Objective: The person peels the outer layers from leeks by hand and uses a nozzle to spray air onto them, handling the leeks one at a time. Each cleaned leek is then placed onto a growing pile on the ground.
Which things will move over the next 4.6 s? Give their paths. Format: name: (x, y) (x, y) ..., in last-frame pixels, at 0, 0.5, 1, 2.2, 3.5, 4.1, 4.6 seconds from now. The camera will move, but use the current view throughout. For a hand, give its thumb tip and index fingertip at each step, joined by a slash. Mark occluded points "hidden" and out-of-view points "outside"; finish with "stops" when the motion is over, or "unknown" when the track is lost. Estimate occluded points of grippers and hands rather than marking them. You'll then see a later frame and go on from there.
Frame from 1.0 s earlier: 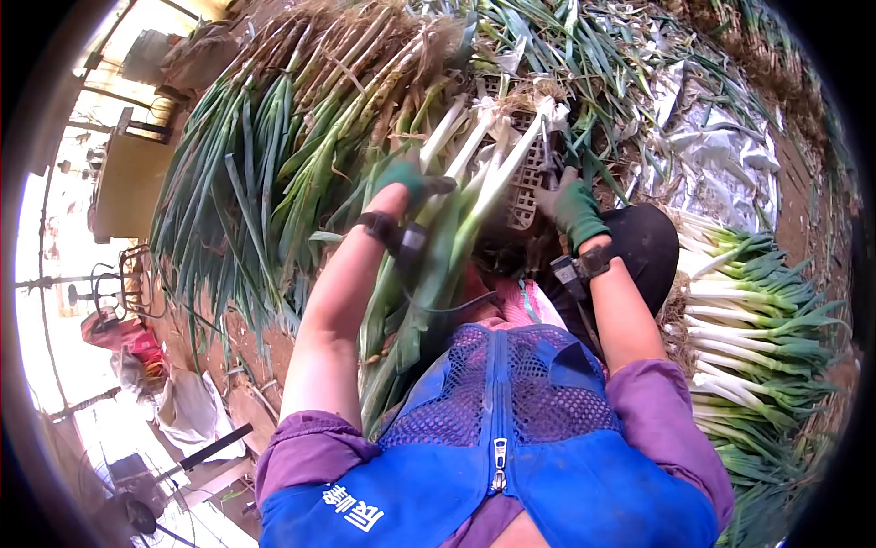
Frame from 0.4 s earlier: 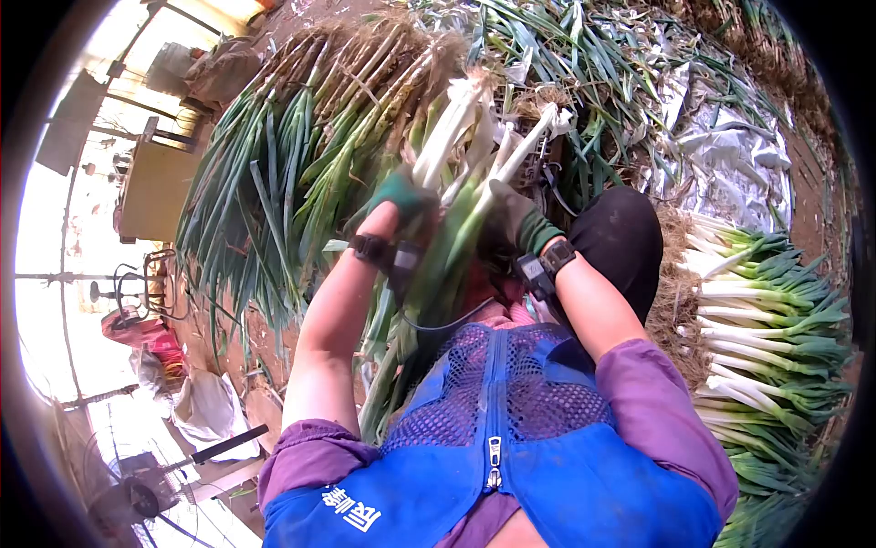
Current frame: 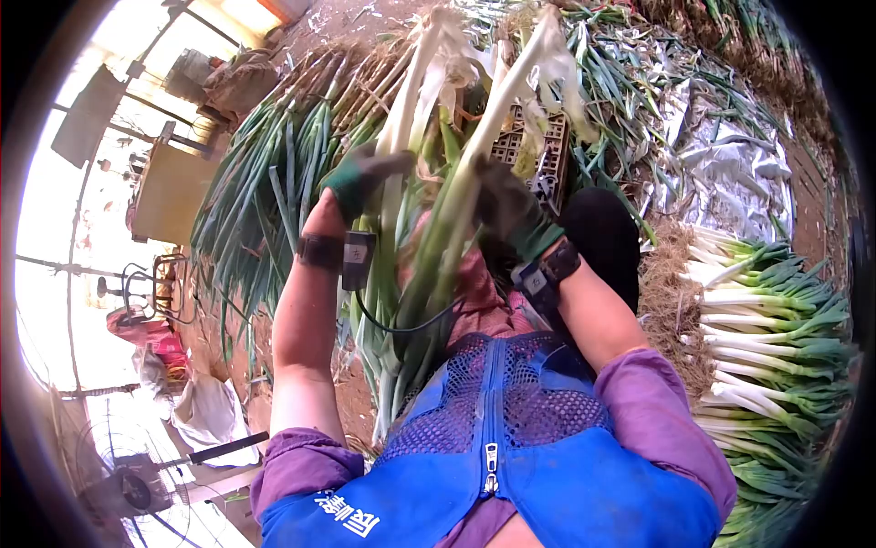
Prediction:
bunch of peeled leeks: (424, 205) (426, 209) (439, 213) (415, 230) (432, 248) (400, 254) (404, 252)
loose outer leek skins and leaves: hidden (544, 95) (575, 123) (686, 263) hidden hidden hidden
left hand: (414, 158)/(406, 159) (405, 230)/(431, 204) (427, 253)/(473, 212) (398, 271)/(428, 251) (437, 269)/(442, 251) (396, 243)/(407, 228) (421, 255)/(422, 231)
right hand: (477, 176)/(466, 163) (442, 186)/(431, 179) (562, 155)/(628, 103) (687, 286)/(683, 273) (612, 51)/(616, 51) (463, 171)/(457, 170) (457, 166)/(451, 146)

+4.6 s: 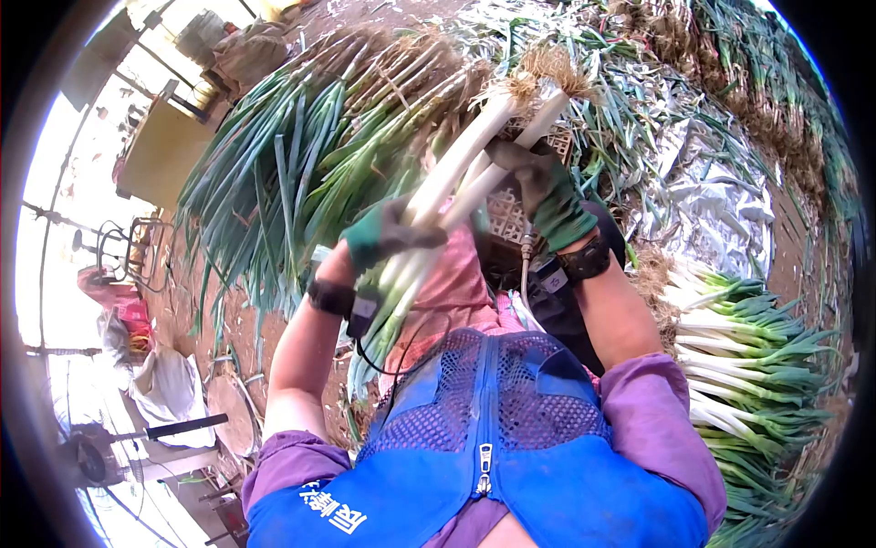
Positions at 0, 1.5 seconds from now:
bunch of peeled leeks: (424, 230) (130, 304)
right hand: (495, 154)/(487, 137) (379, 243)/(373, 239)

